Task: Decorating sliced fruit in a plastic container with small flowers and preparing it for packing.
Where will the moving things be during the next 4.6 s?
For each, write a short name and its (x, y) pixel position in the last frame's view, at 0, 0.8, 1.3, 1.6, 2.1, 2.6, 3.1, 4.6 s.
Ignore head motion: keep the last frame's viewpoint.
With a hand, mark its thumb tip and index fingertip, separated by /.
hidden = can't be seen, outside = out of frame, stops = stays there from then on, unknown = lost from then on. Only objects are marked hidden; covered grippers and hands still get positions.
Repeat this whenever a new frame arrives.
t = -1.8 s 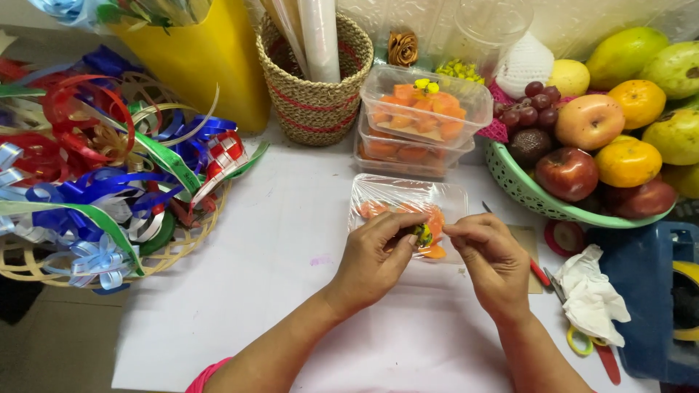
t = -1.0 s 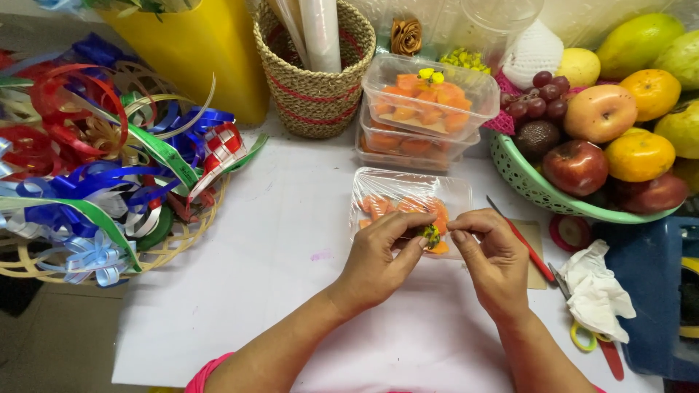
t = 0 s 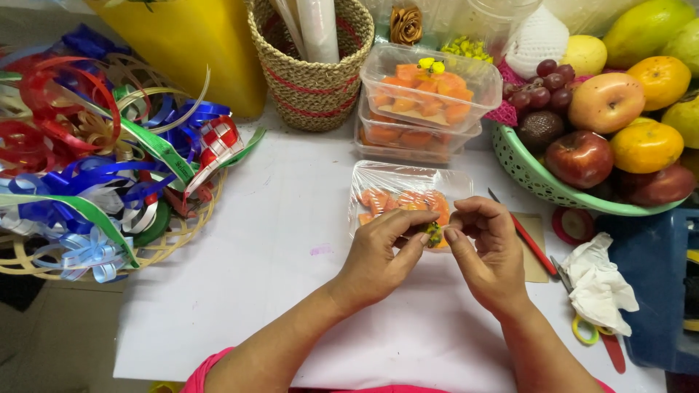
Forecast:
left hand: (424, 234)/(436, 216) (427, 236)/(436, 215) (426, 237)/(436, 216) (421, 235)/(433, 217) (429, 240)/(435, 216) (421, 236)/(433, 218) (419, 231)/(436, 216) (404, 230)/(423, 215)
right hand: (450, 231)/(458, 203) (438, 235)/(465, 205) (436, 233)/(463, 207) (437, 237)/(456, 213) (437, 235)/(457, 210) (438, 235)/(453, 212) (437, 235)/(456, 211) (432, 241)/(439, 227)

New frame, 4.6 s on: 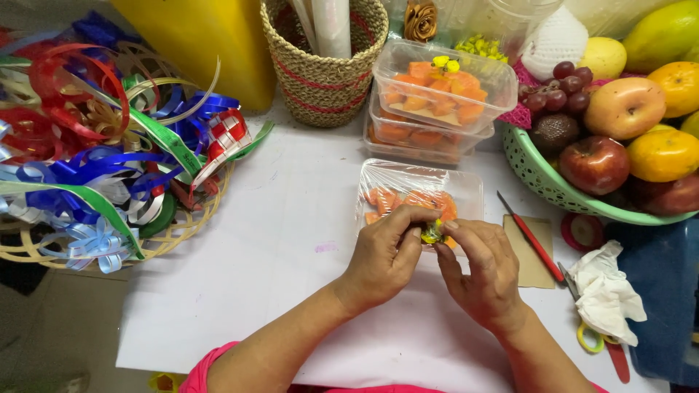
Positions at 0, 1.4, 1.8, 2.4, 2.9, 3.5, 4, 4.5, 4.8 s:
small yellow flower sprig: (434, 233) (427, 207) (417, 204) (421, 199) stops
left hand: (415, 230)/(435, 216) (399, 177)/(410, 158) (399, 204)/(409, 189) (409, 220)/(417, 204) (407, 217)/(414, 200) (405, 217)/(414, 199) (407, 217)/(414, 195) (407, 217)/(411, 196) (404, 212)/(408, 196)
right hand: (442, 242)/(451, 229) (438, 208)/(437, 170) (433, 205)/(429, 171) (426, 207)/(422, 169) (429, 206)/(415, 179) (437, 201)/(427, 173) (431, 206)/(428, 190) (423, 210)/(422, 196) (444, 196)/(442, 186)

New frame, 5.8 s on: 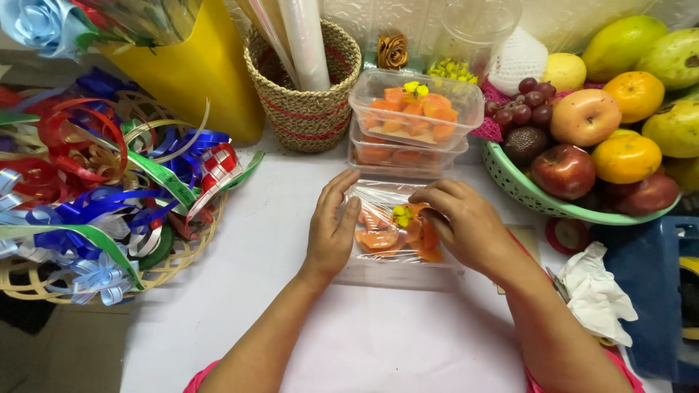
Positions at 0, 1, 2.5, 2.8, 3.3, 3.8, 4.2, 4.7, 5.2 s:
left hand: (356, 199)/(357, 172) (337, 206)/(347, 174) (367, 216)/(358, 178) (366, 212)/(348, 172) (343, 201)/(345, 174) (343, 203)/(347, 180) (338, 195)/(359, 180) (325, 199)/(359, 180) (333, 197)/(359, 182)
right hand: (423, 211)/(415, 200) (477, 179)/(459, 166) (403, 237)/(399, 220) (401, 237)/(397, 220) (482, 187)/(464, 171) (485, 190)/(453, 179) (490, 191)/(457, 180) stops

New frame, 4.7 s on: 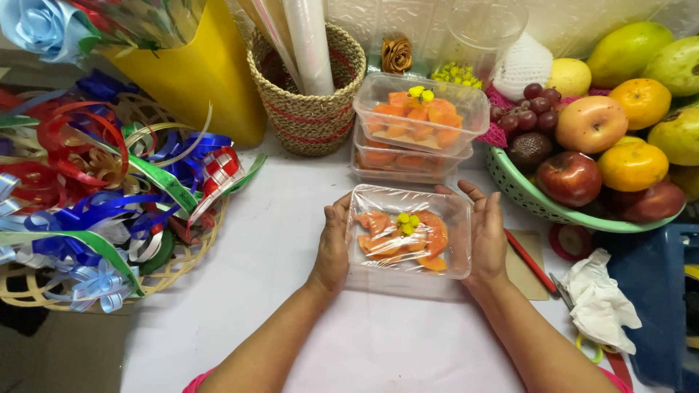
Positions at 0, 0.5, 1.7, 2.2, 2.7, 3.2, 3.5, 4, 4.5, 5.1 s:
left hand: (326, 205)/(360, 185) (335, 202)/(360, 187) (345, 207)/(351, 184) (347, 213)/(349, 182) (351, 204)/(354, 185) (350, 205)/(349, 182) (350, 207)/(348, 182) (349, 207)/(350, 183) (347, 208)/(347, 188) (348, 213)/(347, 190)
right hand: (498, 194)/(461, 184) (496, 196)/(464, 186) (497, 194)/(467, 185) (496, 195)/(466, 184) (497, 196)/(466, 186) (497, 197)/(469, 188) (491, 195)/(468, 185) (488, 196)/(464, 186) (480, 192)/(468, 185) (491, 210)/(463, 199)

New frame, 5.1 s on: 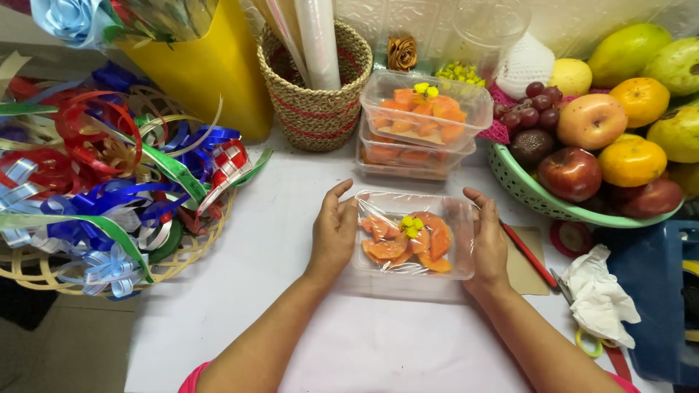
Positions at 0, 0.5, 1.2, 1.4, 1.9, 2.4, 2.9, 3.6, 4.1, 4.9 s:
left hand: (353, 204)/(352, 183) (345, 199)/(347, 179) (349, 201)/(348, 179) (349, 201)/(349, 179) (348, 200)/(347, 179) (348, 200)/(346, 179) (346, 202)/(345, 181) (353, 199)/(358, 180) (350, 200)/(358, 174) (368, 274)/(369, 179)
right hand: (493, 203)/(466, 193) (495, 197)/(466, 185) (467, 198)/(464, 187) (466, 200)/(466, 187) (466, 205)/(464, 186) (477, 206)/(474, 185) (484, 210)/(480, 188) (479, 210)/(477, 187) (488, 204)/(485, 181) (446, 282)/(462, 190)

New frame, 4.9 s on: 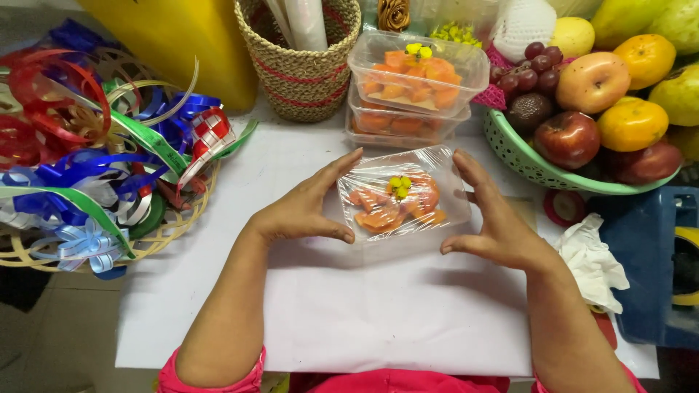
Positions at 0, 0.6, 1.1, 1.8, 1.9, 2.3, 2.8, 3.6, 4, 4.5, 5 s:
small yellow flower sprig: (400, 186) (394, 195) (395, 200) (397, 202) (397, 202) (396, 202) (401, 203) (397, 200) (398, 201) (396, 213) (402, 229)
film-wrapped clear container of sliced papaya: (404, 202) (394, 209) (395, 213) (396, 212) (396, 212) (398, 214) (402, 215) (400, 211) (400, 213) (398, 225) (409, 239)
left hand: (359, 245)/(360, 147) (349, 248)/(356, 164) (369, 231)/(374, 151) (401, 262)/(400, 176) (402, 261)/(401, 177) (367, 215)/(371, 153) (360, 199)/(363, 154) (360, 198)/(366, 156) (339, 182)/(360, 152) (351, 180)/(365, 144) (380, 324)/(408, 209)
right hand: (439, 253)/(457, 158) (443, 216)/(470, 148) (450, 256)/(445, 219) (413, 261)/(427, 218) (412, 261)/(424, 219) (418, 265)/(429, 220) (414, 266)/(428, 221) (441, 252)/(442, 218) (456, 232)/(464, 200) (471, 189)/(457, 176) (437, 178)/(428, 170)

